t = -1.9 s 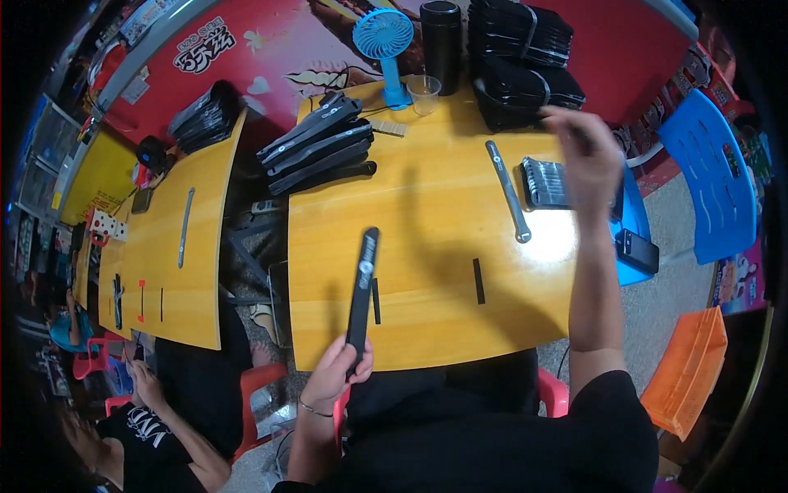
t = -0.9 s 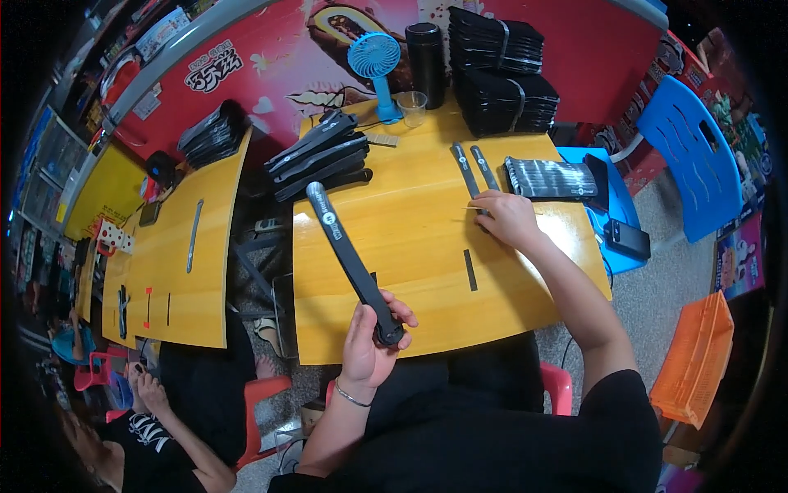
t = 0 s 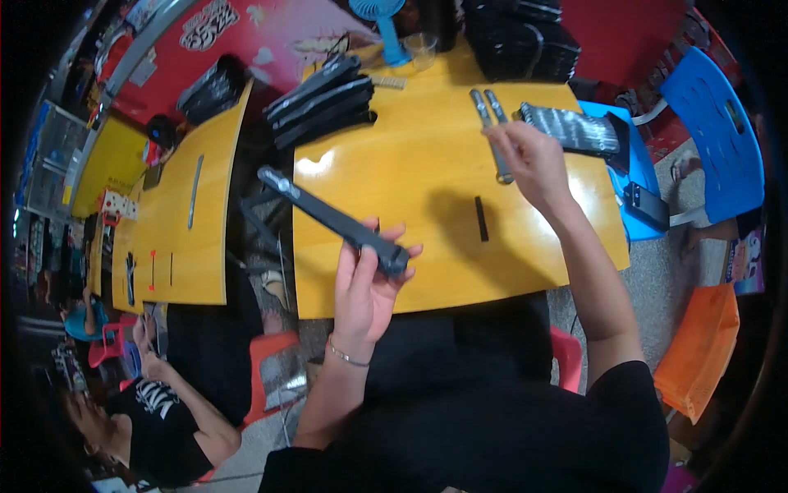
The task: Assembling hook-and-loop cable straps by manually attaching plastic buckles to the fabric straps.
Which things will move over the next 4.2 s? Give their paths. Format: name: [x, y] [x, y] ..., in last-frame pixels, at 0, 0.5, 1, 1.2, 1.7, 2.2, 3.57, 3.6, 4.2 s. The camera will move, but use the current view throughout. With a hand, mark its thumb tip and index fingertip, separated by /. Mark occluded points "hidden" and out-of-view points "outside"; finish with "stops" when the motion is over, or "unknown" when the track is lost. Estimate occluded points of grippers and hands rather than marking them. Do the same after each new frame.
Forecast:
bundle of gray hook-and-loop straps: [335, 221] [300, 225] [285, 240] [281, 262] [342, 333] [348, 332] [309, 186] [309, 186] [318, 176]
wooden toothpick: [485, 132] [407, 243] [386, 252] [387, 250] [390, 255] [388, 247] [384, 226] stops
left hand: [366, 245]/[373, 216] [367, 232]/[353, 207] [361, 241]/[339, 218] [368, 246]/[340, 223] [381, 252]/[352, 245] [382, 251]/[352, 249] [393, 237]/[367, 212] [395, 237]/[367, 212] [391, 246]/[390, 220]
right hand: [492, 142]/[492, 134] [434, 251]/[409, 219] [423, 263]/[398, 238] [424, 259]/[400, 242] [407, 261]/[394, 260] [400, 255]/[392, 249] [405, 235]/[396, 224] [404, 236]/[394, 226] [419, 224]/[408, 220]

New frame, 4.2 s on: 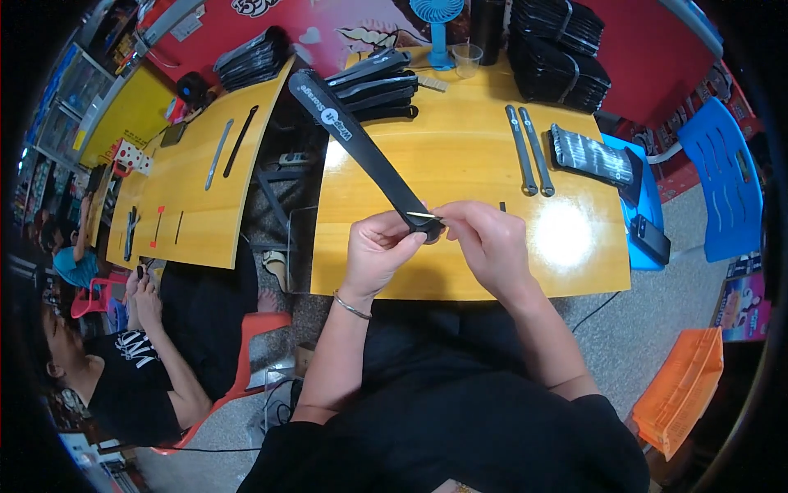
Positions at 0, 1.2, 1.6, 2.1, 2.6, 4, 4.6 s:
bundle of gray hook-and-loop straps: [367, 154] [392, 195] [402, 264] [327, 228] [347, 209] [317, 217] [322, 211]
wooden toothpick: [422, 216] [433, 285] [454, 232] [471, 186] [481, 155] [414, 239] [414, 237]
gray hook-and-loop strap: hidden hidden [510, 211] [495, 75] [481, 129] [496, 146] [496, 146]
left hand: [424, 233]/[427, 208] [425, 246]/[423, 233] [380, 300]/[381, 294] [326, 261]/[344, 262] [362, 232]/[380, 220] [397, 232]/[382, 198] [396, 228]/[382, 199]
right hand: [457, 215]/[447, 209] [440, 279]/[431, 250] [570, 181]/[564, 178] [559, 78]/[551, 64] [492, 159]/[493, 147] [445, 259]/[425, 223] [450, 259]/[422, 227]

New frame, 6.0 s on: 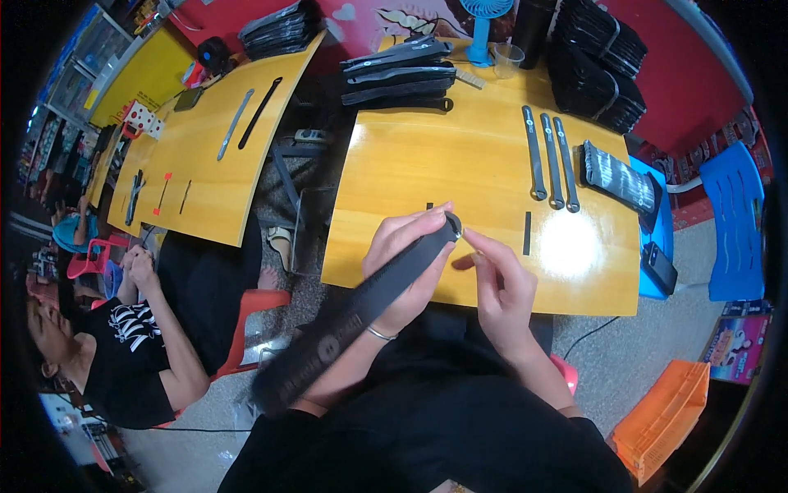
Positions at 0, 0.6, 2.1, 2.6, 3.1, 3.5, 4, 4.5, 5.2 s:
bundle of gray hook-and-loop straps: [363, 306] [332, 287] [421, 137] [400, 175] [423, 199] [453, 230] [434, 269] [346, 226] [358, 202]
wooden toothpick: [461, 237] [450, 246] [446, 219] [457, 260] [449, 289] [512, 225] [569, 158] [530, 153] [488, 150]
gray hook-and-loop strap: hidden hidden hidden hidden hidden hidden [522, 205] [531, 93] [501, 130]
left hand: [450, 237]/[443, 210] [434, 238]/[420, 214] [451, 236]/[453, 207] [427, 264]/[429, 245] [448, 294]/[451, 241] [446, 274]/[462, 247] [399, 316]/[417, 303] [332, 261]/[360, 263] [370, 231]/[390, 211]
right hand: [477, 256]/[467, 225] [462, 262]/[450, 235] [479, 229]/[472, 214] [482, 267]/[471, 238] [452, 285]/[447, 275] [467, 263]/[462, 255] [578, 158]/[572, 155] [568, 103]/[563, 95] [492, 170]/[506, 152]

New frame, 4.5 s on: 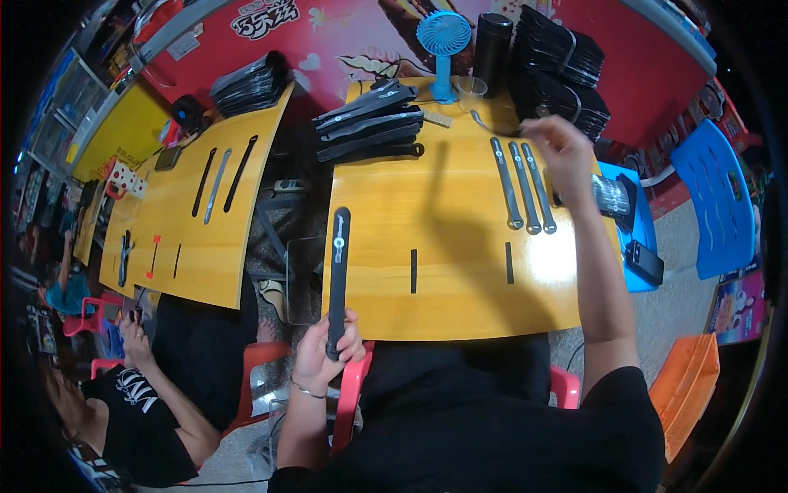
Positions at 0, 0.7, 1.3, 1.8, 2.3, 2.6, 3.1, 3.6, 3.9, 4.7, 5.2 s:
bundle of gray hook-and-loop straps: [339, 283] [347, 261] [364, 244] [372, 249] [353, 259] [348, 260] [334, 276] [332, 261] [331, 246] [389, 186] [397, 208]
wooden toothpick: [501, 188] [462, 188] [487, 196] [472, 236] [447, 297] [442, 295] [446, 295] [441, 294] hidden hidden [446, 294]
gray hook-and-loop strap: [496, 131] [472, 167] [486, 173] [488, 184] stops
left hand: [331, 317]/[357, 316] [362, 287]/[378, 265] [390, 280]/[394, 244] [424, 281]/[422, 247] [419, 285]/[407, 246] [418, 286]/[403, 246] [425, 289]/[407, 252] [425, 288]/[406, 248] [429, 287]/[404, 246] [430, 278]/[415, 242] [431, 287]/[427, 266]
right hand: [532, 134]/[527, 127] [468, 207]/[479, 188] [489, 214]/[494, 189] [491, 282]/[472, 258] [467, 308]/[454, 280] [467, 309]/[450, 283] [458, 307]/[445, 274] [448, 301]/[438, 273] [438, 298]/[431, 274] [454, 276]/[450, 265] [443, 293]/[447, 270]

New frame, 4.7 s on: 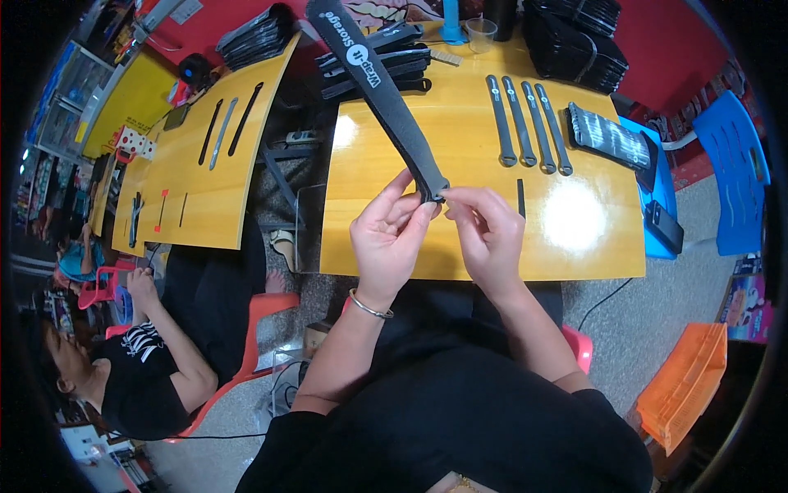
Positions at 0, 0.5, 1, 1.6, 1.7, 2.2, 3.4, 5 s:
bundle of gray hook-and-loop straps: [388, 105] [397, 129] [424, 137] [425, 165] [453, 181] [327, 215] [340, 169] [324, 206]
wooden toothpick: hidden [448, 221] [466, 204] hidden hidden hidden hidden hidden
gray hook-and-loop strap: hidden hidden hidden hidden hidden [541, 26] [477, 111] [477, 111]
left hand: [432, 204]/[416, 165] [433, 215]/[429, 192] [447, 232]/[444, 218] [435, 236]/[445, 225] [445, 254]/[454, 247] [327, 256]/[344, 260] [392, 200]/[397, 172] [438, 218]/[414, 186]
right hand: [458, 203]/[453, 189] [446, 221]/[449, 193] [481, 193]/[479, 194] [454, 243]/[444, 230] [476, 224]/[466, 218] [591, 37]/[583, 23] [489, 159]/[475, 134] [447, 229]/[439, 202]

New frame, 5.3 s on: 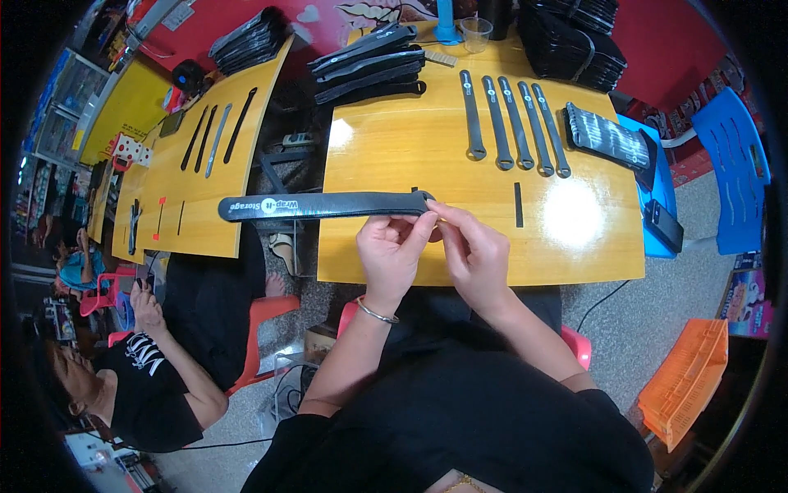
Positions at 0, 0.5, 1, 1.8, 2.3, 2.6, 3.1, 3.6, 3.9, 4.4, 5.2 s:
bundle of gray hook-and-loop straps: [330, 205] [331, 231] [328, 244] [358, 270] [332, 251] [334, 250] [332, 214] [345, 169] [375, 175] [429, 224] [336, 215]
wooden toothpick: hidden hidden [432, 230] [429, 218] [423, 216] [424, 222] [417, 225] [433, 237] [444, 246] [479, 151] [520, 15]
gray hook-and-loop strap: hidden hidden hidden hidden hidden hidden hidden hidden hidden [435, 227] [471, 60]
left hand: [433, 216]/[425, 200] [432, 218]/[431, 211] [426, 225]/[423, 216] [419, 226]/[427, 229] [422, 220]/[421, 216] [444, 228]/[424, 223] [433, 229]/[425, 224] [421, 233]/[425, 230] [433, 243]/[443, 244] [432, 293]/[430, 287] [330, 240]/[351, 246]
right hand: [444, 222]/[437, 200] [441, 227]/[436, 198] [440, 236]/[436, 204] [442, 234]/[440, 203] [444, 229]/[429, 202] [445, 234]/[432, 207] [442, 237]/[429, 215] [448, 242]/[439, 218] [443, 247]/[441, 224] [488, 222]/[489, 214] [539, 11]/[538, 5]

